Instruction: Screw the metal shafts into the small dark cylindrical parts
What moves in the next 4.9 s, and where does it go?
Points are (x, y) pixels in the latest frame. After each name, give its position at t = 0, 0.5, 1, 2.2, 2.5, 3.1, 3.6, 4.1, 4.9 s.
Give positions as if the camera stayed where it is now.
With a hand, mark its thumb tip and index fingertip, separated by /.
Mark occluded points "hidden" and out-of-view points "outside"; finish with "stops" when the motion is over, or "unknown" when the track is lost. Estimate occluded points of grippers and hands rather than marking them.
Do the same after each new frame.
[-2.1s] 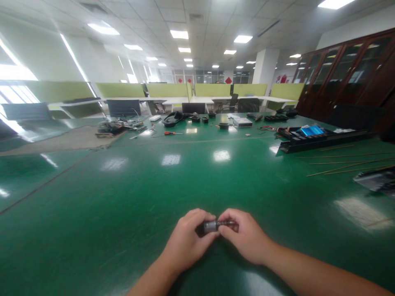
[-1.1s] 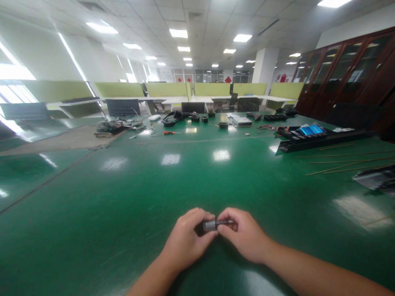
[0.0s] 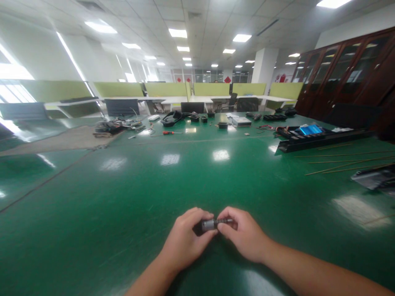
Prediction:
dark cylindrical part with metal shaft: (212, 224) (212, 224) (211, 223) (211, 223) (210, 223) (210, 223) (209, 222) (207, 220) (205, 218)
left hand: (213, 229)/(214, 222) (213, 229)/(214, 222) (213, 229)/(214, 221) (212, 228)/(213, 220) (212, 228)/(213, 220) (212, 227)/(213, 220) (211, 227)/(211, 218) (209, 225)/(209, 216) (207, 224)/(205, 214)
right hand: (220, 226)/(219, 226) (219, 227)/(218, 225) (219, 226)/(219, 226) (219, 225)/(220, 225) (219, 225)/(219, 225) (220, 224)/(220, 224) (220, 223)/(220, 223) (221, 221)/(221, 219) (222, 217)/(222, 217)

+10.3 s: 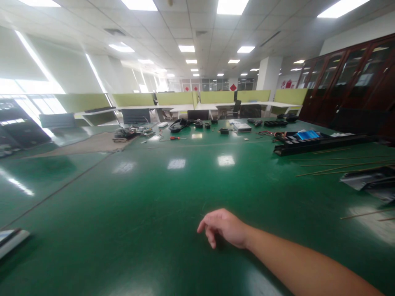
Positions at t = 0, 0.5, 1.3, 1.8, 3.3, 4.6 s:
dark cylindrical part with metal shaft: hidden (128, 209) (199, 217) (200, 220) (202, 217) (201, 215)
right hand: (203, 217)/(200, 233) (206, 217)/(202, 212) (213, 226)/(208, 205) (212, 226)/(206, 217) (210, 219)/(206, 218) (209, 217)/(207, 218)

